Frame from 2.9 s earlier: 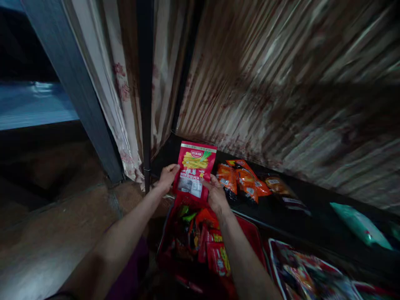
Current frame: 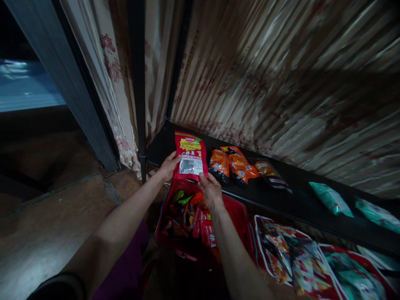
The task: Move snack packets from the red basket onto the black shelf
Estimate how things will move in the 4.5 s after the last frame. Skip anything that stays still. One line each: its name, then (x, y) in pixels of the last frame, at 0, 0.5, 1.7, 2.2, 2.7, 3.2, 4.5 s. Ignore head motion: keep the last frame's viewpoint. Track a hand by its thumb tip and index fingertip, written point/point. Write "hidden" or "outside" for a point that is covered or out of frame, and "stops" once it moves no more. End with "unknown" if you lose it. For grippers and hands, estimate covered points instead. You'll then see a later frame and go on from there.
red snack packet with yellow sticks pictured: (191, 157) (192, 150) (187, 175) (192, 169) (192, 167) (197, 153) (186, 143)
left hand: (184, 155)/(182, 152) (182, 152)/(184, 149) (177, 148)/(175, 152) (185, 159)/(186, 160) unknown
right hand: (200, 173)/(203, 172) (196, 171)/(199, 157) (195, 187)/(196, 184) (201, 180)/(200, 177) (212, 152)/(214, 153) (215, 143)/(215, 145) (194, 156)/(197, 157)

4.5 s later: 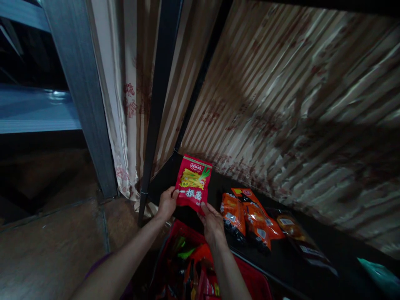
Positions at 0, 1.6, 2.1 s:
red snack packet with yellow sticks pictured: (193, 182) (188, 159) (187, 160)
left hand: (180, 189)/(181, 191) (183, 167)/(184, 164) (184, 170)/(184, 165)

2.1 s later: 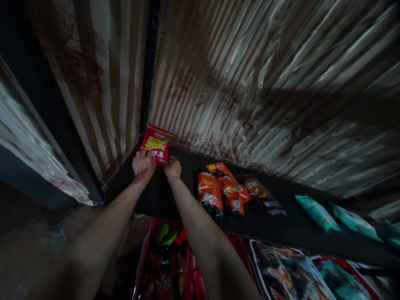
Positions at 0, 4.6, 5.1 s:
left hand: (153, 157)/(152, 152) (150, 259)/(156, 242) (191, 297)/(184, 279)

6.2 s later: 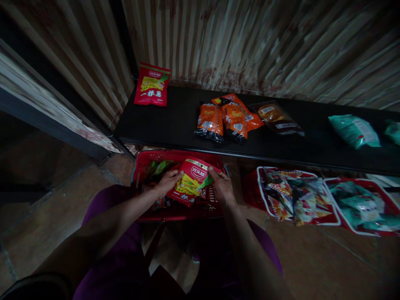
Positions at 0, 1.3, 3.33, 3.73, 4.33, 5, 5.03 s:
red snack packet with yellow sticks pictured: (190, 182) (176, 205) (177, 196) (178, 194) (174, 190) (181, 189) (181, 189)
left hand: (185, 171)/(188, 175) (151, 172)/(162, 171) (149, 197)/(154, 204) (150, 193)/(156, 203) (151, 184)/(158, 191) (163, 192)/(165, 190) (165, 195)/(167, 191)
right hand: (209, 167)/(207, 168) (202, 200)/(199, 187) (204, 218)/(211, 213) (205, 208)/(211, 205) (192, 255)/(201, 222) (193, 248)/(203, 218) (194, 248)/(204, 218)

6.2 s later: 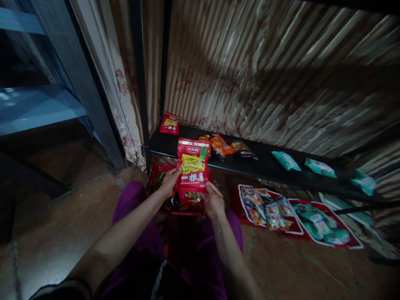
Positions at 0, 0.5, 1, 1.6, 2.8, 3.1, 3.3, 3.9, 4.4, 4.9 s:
red snack packet with yellow sticks pictured: (193, 165) (194, 166) (198, 164) (186, 164) (196, 177) (195, 178) (194, 180) (192, 174) stops
left hand: (184, 167)/(184, 169) (184, 162)/(184, 165) (181, 168)/(182, 164) (186, 167)/(188, 167) (184, 167)/(187, 167) (186, 164)/(188, 166) (185, 165)/(186, 168) (183, 158)/(183, 161) (184, 156)/(184, 158) (186, 171)/(186, 174)
right hand: (206, 183)/(206, 182) (209, 184)/(210, 184) (209, 184)/(211, 184) (183, 192)/(182, 182) (209, 167)/(212, 169) (210, 167)/(213, 169) (210, 167)/(213, 169) (206, 179)/(207, 177) (208, 184)/(208, 184) (207, 182)/(210, 184)

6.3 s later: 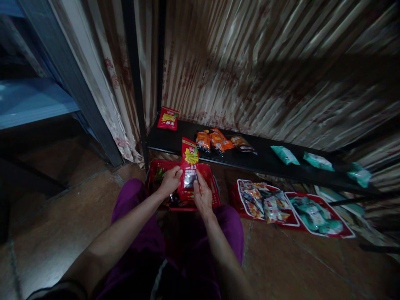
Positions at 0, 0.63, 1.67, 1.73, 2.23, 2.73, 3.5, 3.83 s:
red snack packet with yellow sticks pictured: (189, 167) (194, 167) (185, 156) (185, 151) (175, 124) (170, 117) stops
left hand: (182, 171)/(180, 177) (191, 177)/(194, 183) (171, 157)/(176, 159) (170, 153)/(175, 154) (164, 128)/(166, 128) (161, 120)/(162, 116) (168, 122)/(165, 118) (168, 122)/(165, 118)
right hand: (196, 182)/(196, 171) (194, 185)/(195, 176) (188, 165)/(189, 167) (188, 161)/(189, 162) (179, 127)/(180, 130) (176, 124)/(174, 126) stops

